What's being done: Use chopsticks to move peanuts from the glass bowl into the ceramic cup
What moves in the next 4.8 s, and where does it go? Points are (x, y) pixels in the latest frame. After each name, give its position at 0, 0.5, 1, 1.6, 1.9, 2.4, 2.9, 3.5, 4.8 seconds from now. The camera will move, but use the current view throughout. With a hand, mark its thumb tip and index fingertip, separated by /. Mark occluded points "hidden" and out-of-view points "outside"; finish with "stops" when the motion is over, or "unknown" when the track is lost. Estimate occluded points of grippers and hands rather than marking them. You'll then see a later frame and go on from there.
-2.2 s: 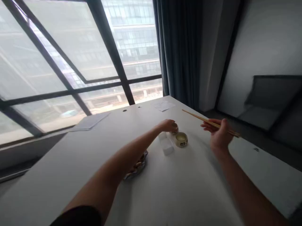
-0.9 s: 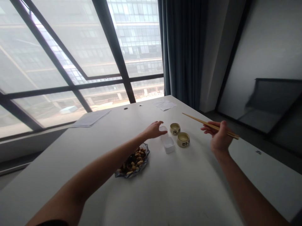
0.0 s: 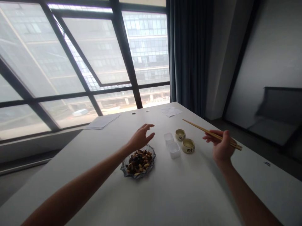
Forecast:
pair of wooden chopsticks: (212, 134) (174, 161) (172, 172) (174, 166) (169, 143) (140, 142) (151, 147) (142, 149) (147, 149)
left hand: (154, 133)/(155, 127) (146, 212)/(149, 213) (148, 223)/(153, 223) (139, 199)/(141, 209) (119, 172)/(119, 184) (121, 169)/(122, 166) (121, 169)/(122, 166) (122, 169)/(122, 165) (128, 169)/(130, 161)
right hand: (227, 129)/(210, 132) (186, 156)/(174, 161) (187, 174)/(174, 173) (186, 163)/(172, 165) (178, 135)/(166, 143) (131, 130)/(140, 143) (142, 144)/(148, 149) (132, 151)/(139, 156) (135, 146)/(144, 153)

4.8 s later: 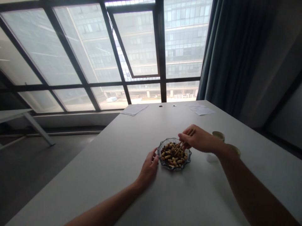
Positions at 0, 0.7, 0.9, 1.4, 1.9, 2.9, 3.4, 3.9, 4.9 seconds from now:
pair of wooden chopsticks: (184, 142) (210, 149) (218, 155) (211, 166) (207, 167) (206, 168) (205, 167) (214, 162) (200, 165)
right hand: (174, 136)/(179, 145) (203, 139)/(201, 147) (216, 145)/(211, 152) (211, 159)/(205, 163) (206, 161)/(200, 164) (202, 162)/(198, 168) (203, 160)/(198, 165) (217, 153)/(210, 159) (199, 159)/(196, 165)

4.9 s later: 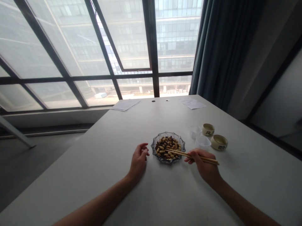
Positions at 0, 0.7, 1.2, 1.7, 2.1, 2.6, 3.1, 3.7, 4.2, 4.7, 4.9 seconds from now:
pair of wooden chopsticks: (192, 156) (207, 149) (262, 136) (266, 139) (263, 142) (273, 140) (218, 144) (194, 152) (193, 155) (221, 144) (272, 135)
small brown peanut: hidden (173, 139) (213, 124) (219, 135) hidden hidden hidden hidden hidden hidden hidden
small dark nut: hidden hidden hidden hidden hidden hidden hidden hidden hidden (183, 129) (215, 121)
right hand: (191, 151)/(188, 156) (209, 141)/(204, 146) (265, 125)/(259, 133) (261, 128)/(259, 134) (258, 132)/(255, 137) (271, 129)/(267, 134) (216, 139)/(213, 141) (191, 150)/(188, 151) (190, 153)/(185, 154) (219, 137)/(214, 139) (269, 124)/(264, 129)

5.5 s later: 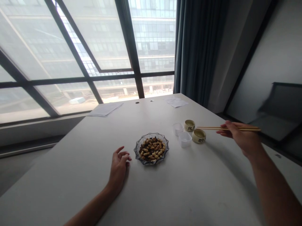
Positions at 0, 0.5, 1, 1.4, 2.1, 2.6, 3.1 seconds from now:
pair of wooden chopsticks: (228, 129) (190, 141) (175, 146) (176, 146) (175, 147) (174, 147) (177, 146)
right hand: (224, 121)/(223, 125) (189, 136)/(185, 139) (173, 144)/(169, 146) (175, 142)/(172, 145) (173, 145)/(169, 148) (172, 144)/(169, 146) (177, 141)/(174, 144)

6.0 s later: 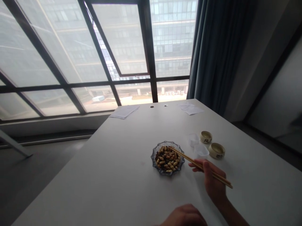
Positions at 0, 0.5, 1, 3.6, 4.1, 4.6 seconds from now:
pair of wooden chopsticks: (200, 167) (198, 165) (187, 164) (182, 164) (191, 160) (200, 168)
right hand: (203, 161)/(195, 161) (201, 159)/(193, 162) (187, 159)/(182, 162) (182, 158)/(179, 161) (194, 153)/(190, 157) (199, 160)/(196, 165)

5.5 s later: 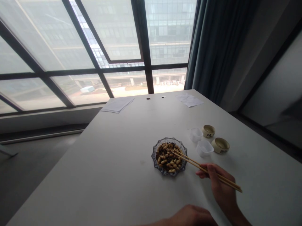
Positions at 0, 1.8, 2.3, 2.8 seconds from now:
pair of wooden chopsticks: (207, 171) (201, 160) (267, 165) (278, 169)
small dark nut: hidden (170, 154) (214, 137) hidden
right hand: (207, 163)/(202, 166) (202, 153)/(198, 157) (267, 155)/(257, 157) (274, 156)/(261, 157)

